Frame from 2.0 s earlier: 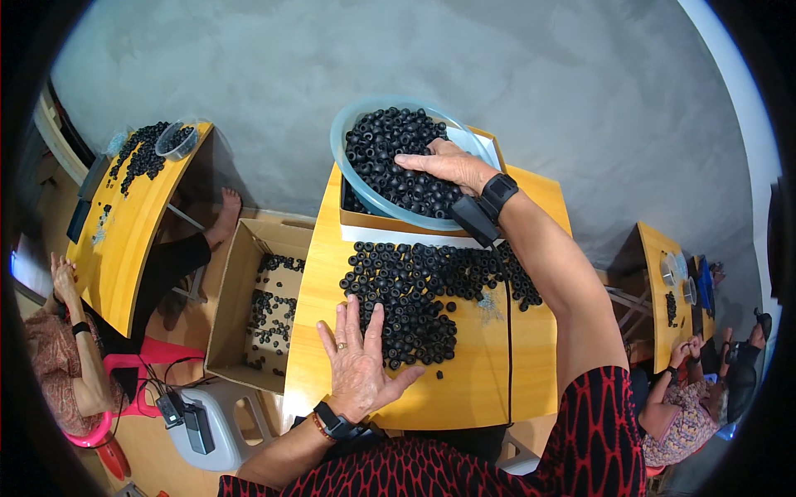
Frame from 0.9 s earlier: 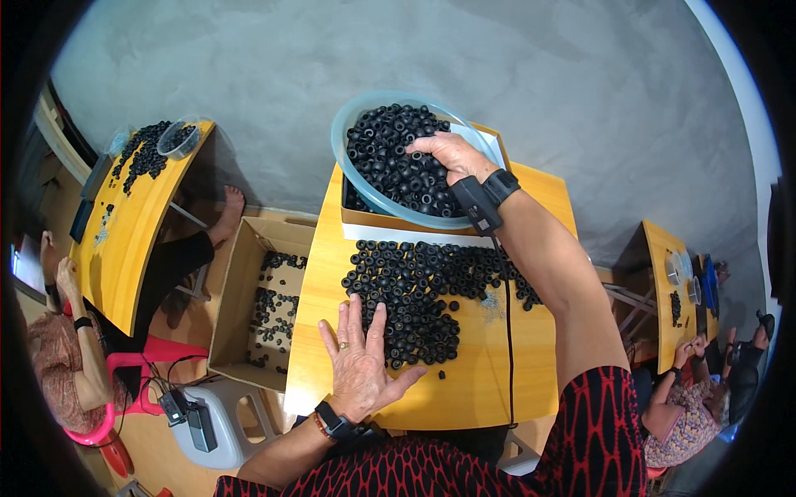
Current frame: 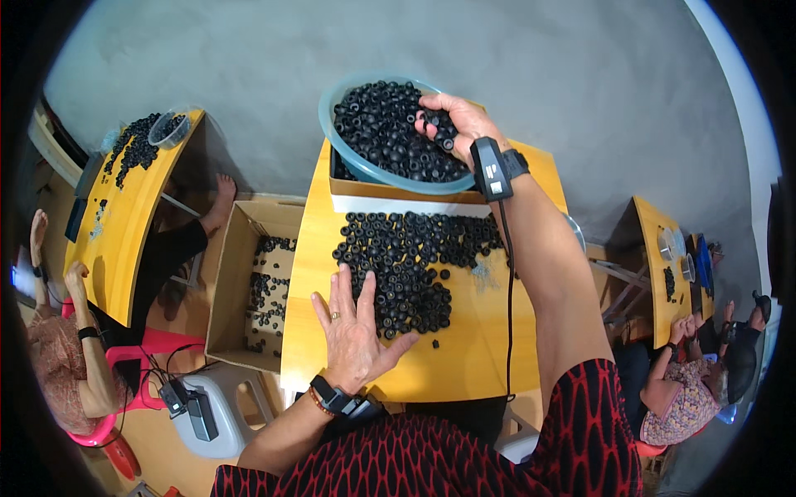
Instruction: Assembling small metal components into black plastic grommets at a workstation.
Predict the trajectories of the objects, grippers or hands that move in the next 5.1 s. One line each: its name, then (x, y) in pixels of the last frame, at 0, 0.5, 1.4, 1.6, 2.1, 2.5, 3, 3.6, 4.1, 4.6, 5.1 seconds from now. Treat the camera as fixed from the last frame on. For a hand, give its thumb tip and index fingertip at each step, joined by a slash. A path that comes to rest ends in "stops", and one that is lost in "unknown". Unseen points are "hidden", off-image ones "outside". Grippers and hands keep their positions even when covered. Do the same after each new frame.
handful of black grommets: (439, 127) (468, 137) (433, 264) (434, 268) (432, 279) hidden hidden hidden hidden hidden hidden
left hand: (412, 338)/(366, 275) (407, 335)/(366, 274) (412, 338)/(371, 273) (411, 338)/(370, 273) (412, 336)/(371, 273) (408, 331)/(370, 273) (406, 329)/(367, 271) (396, 322)/(353, 270) (370, 310)/(342, 270) (423, 372)/(423, 351) (415, 356)/(417, 349)
right hand: (425, 99)/(424, 103) (456, 106)/(450, 108) (414, 258)/(422, 253) (410, 259)/(420, 257) (442, 248)/(422, 257) (458, 246)/(429, 260) (519, 242)/(479, 253) (511, 292)/(511, 285) (505, 289)/(506, 285) (491, 279)/(496, 275) (501, 285)/(501, 284)

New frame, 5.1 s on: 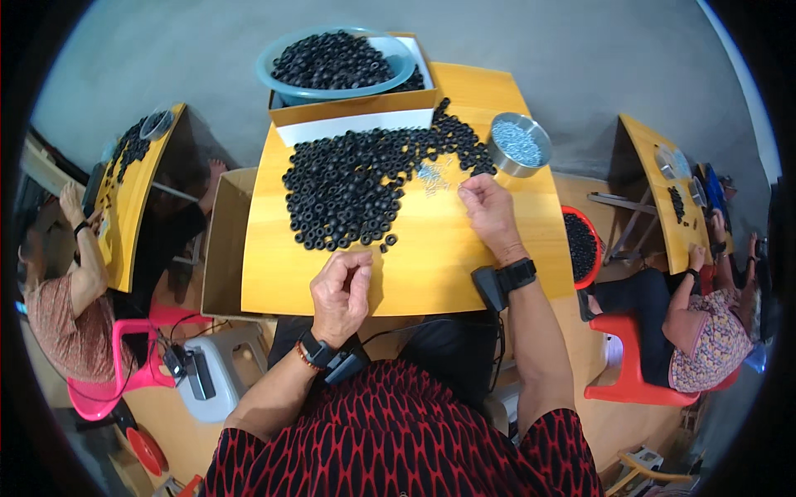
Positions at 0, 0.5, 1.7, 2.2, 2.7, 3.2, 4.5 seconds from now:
small black plastic grommet: (383, 248) (383, 248) hidden (394, 259) (366, 279) (374, 279) (365, 274)
tiny metal component: hidden hidden hidden hidden (383, 268) (372, 278) (366, 273)
left hand: (363, 266)/(365, 258) (378, 261)/(376, 245) (391, 261)/(395, 256) (390, 263)/(395, 254) (366, 284)/(365, 272) (374, 288)/(372, 275) (366, 281)/(365, 268)
right hand: (461, 194)/(462, 193) (459, 194)/(462, 196) (460, 193)/(462, 193) (462, 188)/(464, 190) (396, 273)/(396, 265) (388, 287)/(390, 279) (394, 256)/(398, 247)

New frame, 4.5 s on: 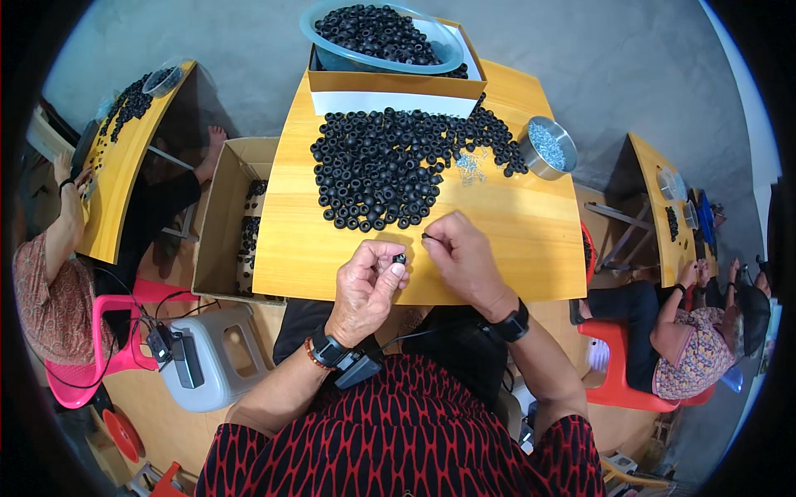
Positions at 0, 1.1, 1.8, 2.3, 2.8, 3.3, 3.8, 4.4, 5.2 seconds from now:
small black plastic grommet: (399, 258) (402, 261) (403, 264) (404, 271) (414, 284) (412, 277) (410, 281) (416, 275) (416, 276)
small black plastic cap: (425, 236) (413, 256) (408, 263) (407, 271) (411, 274) (416, 276) stops
left hand: (400, 266)/(399, 252) (405, 271)/(401, 255) (408, 272)/(403, 259) (409, 278)/(405, 270) (407, 277)/(412, 270) (408, 275)/(413, 271) (402, 276)/(406, 270) (409, 272)/(414, 270) (415, 279)/(418, 281)
right hand: (427, 242)/(433, 233) (420, 261)/(417, 253) (417, 264)/(413, 261) (419, 271)/(415, 268) (418, 278)/(415, 270) (414, 292)/(408, 268) (414, 293)/(407, 270) (416, 295)/(422, 270) (417, 292)/(421, 265)

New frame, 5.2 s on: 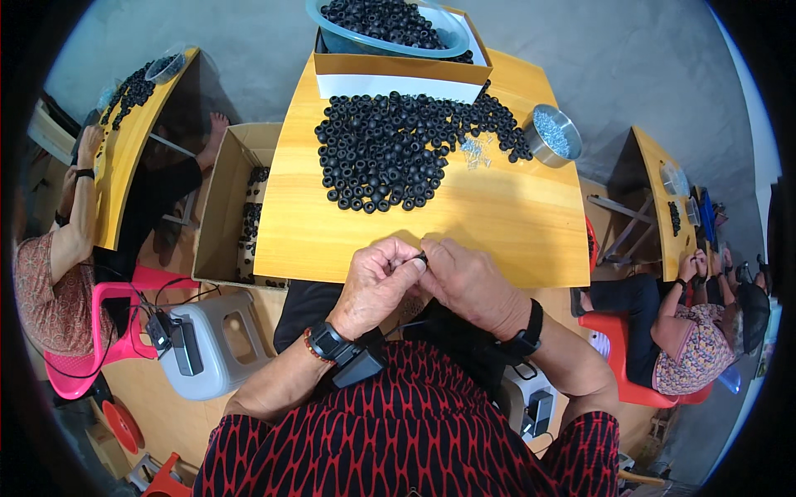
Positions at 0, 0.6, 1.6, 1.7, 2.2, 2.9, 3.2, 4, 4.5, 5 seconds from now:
small black plastic grommet: (420, 258) (418, 256) (288, 196) (246, 192) hidden hidden hidden hidden hidden hidden
small black plastic cap: (424, 258) (421, 256) (287, 192) hidden hidden hidden hidden hidden hidden hidden
small black plastic grommet: hidden hidden hidden hidden (439, 212) (424, 241) (414, 240) (415, 244) (414, 243) (410, 236)
tiny metal component: hidden hidden hidden hidden hidden hidden hidden hidden (482, 185) (445, 217)
left hand: (419, 262)/(422, 263) (417, 261)/(419, 264) (287, 200)/(303, 202) (236, 193)/(251, 194) (256, 191)/(243, 177) (427, 249)/(423, 242) (417, 249)/(416, 238) (415, 252)/(419, 240) (415, 253)/(418, 241) (412, 244)/(413, 232)
right hand: (421, 275)/(426, 247) (417, 275)/(436, 263) (447, 237)/(452, 221) (449, 215)/(449, 202) (445, 220)/(446, 214) (432, 241)/(431, 243) (495, 179)/(495, 172) (495, 180)/(496, 173) (485, 189)/(484, 175) (451, 222)/(442, 209)

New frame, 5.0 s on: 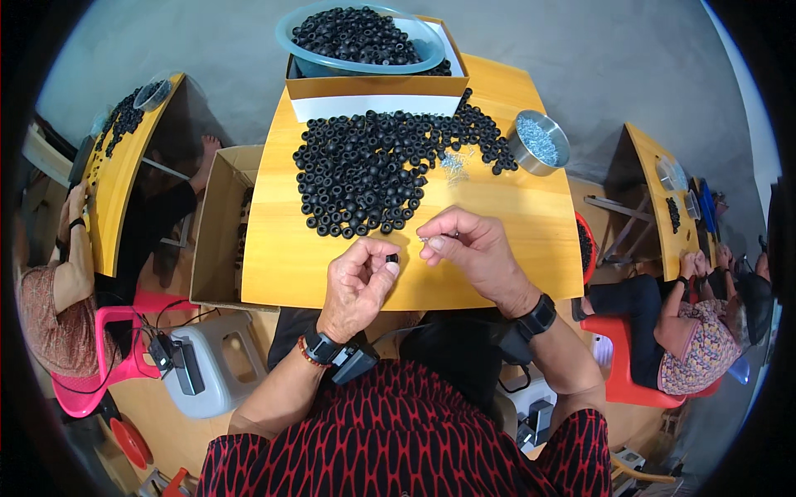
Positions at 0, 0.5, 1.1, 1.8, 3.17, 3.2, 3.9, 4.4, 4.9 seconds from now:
small black plastic cap: hidden hidden hidden hidden hidden hidden (424, 247) (414, 254) (409, 253)
tiny metal component: (424, 240) (400, 253) (399, 255) (400, 266) (398, 270) (398, 270) (397, 263) stops
right hand: (431, 244)/(421, 231) (410, 259)/(405, 245) (412, 259)/(408, 244) (424, 259)/(413, 247) (391, 227)/(393, 222) (392, 227)/(393, 223) (427, 252)/(424, 243) (424, 253)/(419, 250) (417, 255)/(412, 250)

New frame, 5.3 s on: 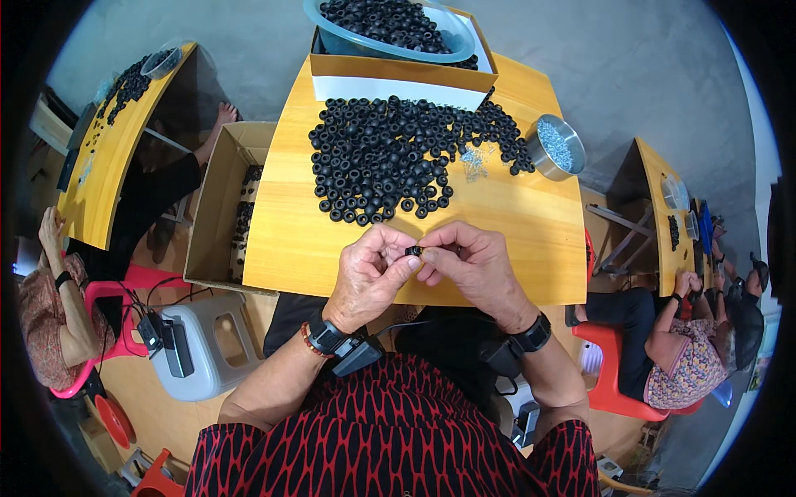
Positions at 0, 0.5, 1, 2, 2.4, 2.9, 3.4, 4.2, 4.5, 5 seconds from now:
small black plastic grommet: (412, 252) (415, 256) (429, 265) (430, 266) (433, 261) (430, 259) (428, 260) (425, 250) stops
small black plastic cap: (419, 250) (420, 256) (433, 265) (436, 261) (437, 260) (435, 256) (432, 259) (429, 249) stops
left hand: (416, 258)/(412, 243) (422, 261)/(413, 252) (426, 262)/(429, 256) (424, 259)/(427, 256) (424, 259)/(428, 255) (427, 263)/(425, 261) (428, 264)/(425, 266) (423, 255)/(423, 259) stops
right hand: (427, 252)/(422, 248) (428, 257)/(424, 254) (440, 263)/(435, 256) (417, 283)/(435, 260) (422, 280)/(445, 263) (424, 274)/(448, 261) (421, 276)/(445, 265) (418, 267)/(444, 259) stops

